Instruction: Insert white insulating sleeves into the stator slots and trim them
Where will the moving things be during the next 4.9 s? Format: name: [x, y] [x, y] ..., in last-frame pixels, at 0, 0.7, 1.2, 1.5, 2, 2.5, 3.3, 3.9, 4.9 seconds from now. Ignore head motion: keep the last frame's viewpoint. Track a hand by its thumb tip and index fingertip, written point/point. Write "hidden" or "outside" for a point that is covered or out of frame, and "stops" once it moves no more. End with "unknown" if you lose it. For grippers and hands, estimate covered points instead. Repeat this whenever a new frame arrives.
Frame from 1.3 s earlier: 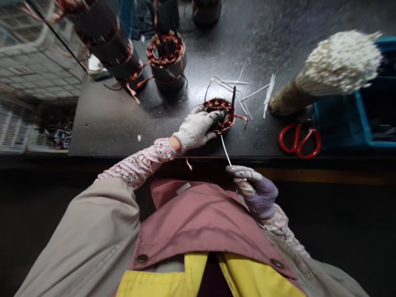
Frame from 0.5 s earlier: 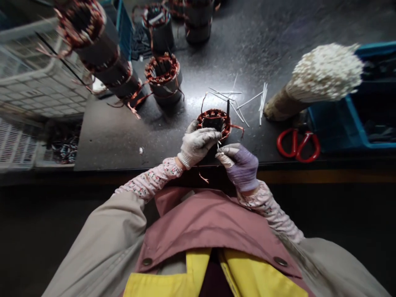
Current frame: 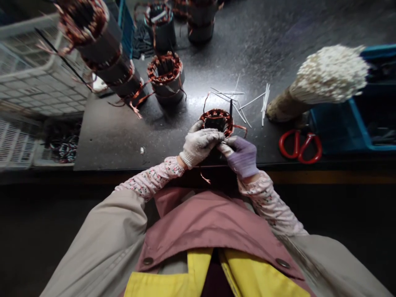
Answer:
copper-wound stator: [217, 125] [216, 123] [218, 124] [217, 128] [222, 133] [227, 130] [228, 130] [226, 133] [224, 135]
thin white sleeve strip: hidden hidden hidden [250, 149] [264, 142] [275, 128] [276, 127] [275, 129] [253, 141]
thin white sleeve strip: hidden hidden hidden hidden hidden [237, 152] [232, 154] [231, 151] [241, 172]
left hand: [220, 140]/[222, 140] [220, 138]/[222, 137] [215, 143]/[222, 137] [206, 139]/[217, 139] [209, 142]/[219, 145] [223, 147]/[229, 142] [224, 147]/[227, 135] [230, 146]/[233, 146] [220, 149]/[229, 144]
right hand: [219, 145]/[221, 148] [221, 149]/[225, 151] [252, 107]/[235, 118] [312, 103]/[331, 92] outside/[376, 72] [253, 186]/[253, 185] [239, 176]/[241, 174] [228, 152]/[229, 156] unknown

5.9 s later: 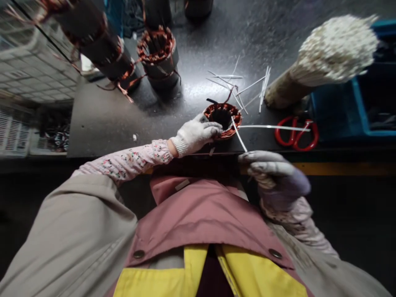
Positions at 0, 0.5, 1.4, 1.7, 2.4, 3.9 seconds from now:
copper-wound stator: [223, 121] [225, 119] [223, 117] [222, 117] [222, 118] [208, 126]
red-handled scissors: [296, 131] [296, 131] [296, 131] [296, 131] [296, 131] [298, 167]
thin white sleeve strip: [251, 86] [262, 76] [265, 77] [265, 76] [265, 75] [252, 74]
thin white sleeve strip: [272, 127] [276, 117] [274, 117] [274, 117] [275, 115] [260, 115]
thin white sleeve strip: [239, 134] [229, 154] [224, 143] [224, 142] [225, 143] [245, 140]
left hand: [214, 137]/[220, 132] [216, 138]/[222, 127] [223, 136]/[228, 134] [224, 137]/[229, 137] [224, 136]/[228, 136] [211, 141]/[213, 134]
right hand: [252, 171]/[254, 170] [236, 186]/[237, 185] [224, 145]/[225, 147] [223, 141]/[225, 145] [223, 145]/[225, 149] [279, 162]/[290, 150]

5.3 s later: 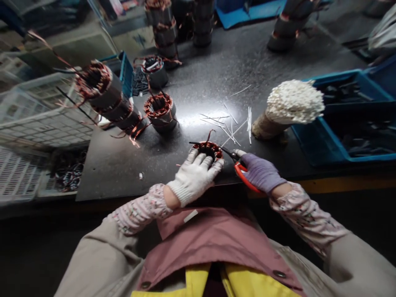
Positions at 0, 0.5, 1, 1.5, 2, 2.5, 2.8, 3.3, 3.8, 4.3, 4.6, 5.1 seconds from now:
copper-wound stator: [207, 157] [193, 163] [128, 147] stops
copper-wound stator: [160, 108] [160, 108] [160, 108] [162, 103] [202, 155] [209, 155] [209, 153] [206, 152] [206, 152] [208, 148] [209, 151] [209, 154]
red-handled scissors: [243, 170] [252, 169] [251, 161] [253, 157] stops
thin white sleeve strip: hidden hidden hidden hidden hidden [241, 173] [228, 174] [235, 179] [242, 182] [223, 182] [225, 185] [220, 183]
left hand: [210, 180]/[217, 160] [194, 182]/[201, 159] [150, 144]/[151, 132] [176, 125]/[162, 112] [209, 168]/[212, 155] [213, 150]/[223, 142] [215, 146]/[222, 138] [202, 204]/[205, 198] [198, 205]/[204, 193] [200, 167]/[207, 155] [206, 173]/[211, 152] [196, 164]/[203, 160]
right hand: [236, 166]/[233, 153] [245, 165]/[242, 155] [245, 159]/[246, 152] [290, 131]/[301, 123] [330, 118]/[323, 109] [261, 197]/[267, 201] [242, 204]/[247, 203] unknown

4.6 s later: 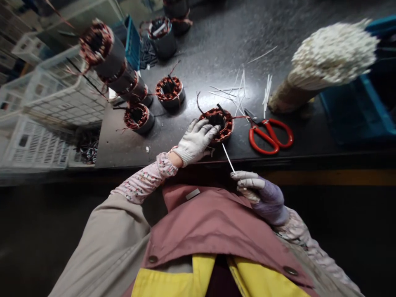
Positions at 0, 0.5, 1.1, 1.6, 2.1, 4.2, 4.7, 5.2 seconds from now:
copper-wound stator: [217, 125] [214, 126] [214, 126] [215, 126] [216, 126] [224, 125] [228, 123] [228, 123]
thin white sleeve strip: [228, 158] [224, 155] [219, 143] [221, 143] [221, 141] [276, 123] [278, 119] [279, 118]
thin white sleeve strip: hidden hidden hidden hidden hidden [241, 138] [232, 156] [235, 155]
left hand: [212, 148]/[219, 127] [200, 136]/[208, 132] [216, 135]/[219, 130] [218, 138]/[222, 138] [218, 137]/[222, 137] [218, 138]/[230, 133] [227, 140]/[234, 127] [226, 141]/[233, 127]
right hand: [239, 186]/[238, 185] [236, 186]/[236, 185] [222, 150]/[222, 150] [217, 145]/[219, 147] [216, 143]/[218, 146] [247, 176]/[241, 172] [240, 181]/[235, 178] [245, 186]/[241, 180]

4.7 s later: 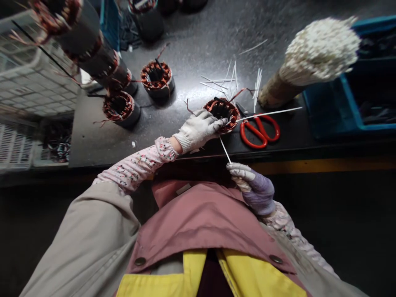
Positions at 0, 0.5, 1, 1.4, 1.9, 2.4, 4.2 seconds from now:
thin white sleeve strip: [269, 113] [270, 112] [268, 111] [268, 113] [269, 115] [268, 111] [265, 86]
thin white sleeve strip: [225, 150] [229, 149] [222, 136] [223, 136] [223, 137] hidden [271, 113]
left hand: [219, 134]/[226, 120] [219, 135]/[225, 121] [221, 128]/[224, 116] [222, 130]/[225, 130] [221, 131]/[226, 130] [222, 130]/[226, 128] [212, 135]/[217, 131]
right hand: [233, 175]/[229, 172] [238, 179]/[236, 174] [225, 145]/[225, 140] [221, 135]/[222, 138] [219, 137]/[221, 142] [220, 140]/[223, 141] [267, 151]/[267, 144]

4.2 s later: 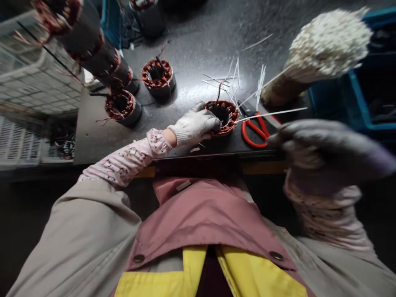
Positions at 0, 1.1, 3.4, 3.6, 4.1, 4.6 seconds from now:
copper-wound stator: [221, 118] [220, 117] [214, 121] [213, 121] stops
red-handled scissors: [257, 127] [257, 127] [265, 136] [257, 161] [249, 150] [250, 148]
thin white sleeve strip: [266, 85] [258, 68] [248, 69] [249, 72] [252, 66] hidden
thin white sleeve strip: [272, 113] [272, 96] [267, 99] [267, 102] [265, 101] [244, 108]
thin white sleeve strip: [270, 120] [221, 127] [241, 144] [234, 144] hidden hidden
left hand: [212, 134]/[217, 130] [218, 131]/[222, 109] [213, 139]/[218, 128] [213, 139]/[216, 130] [212, 139]/[215, 130] [206, 137]/[211, 130]
right hand: [266, 151]/[265, 144] [221, 144]/[223, 141] [259, 145]/[268, 124] [253, 158]/[249, 142] [242, 151]/[241, 136] [245, 144]/[245, 132]

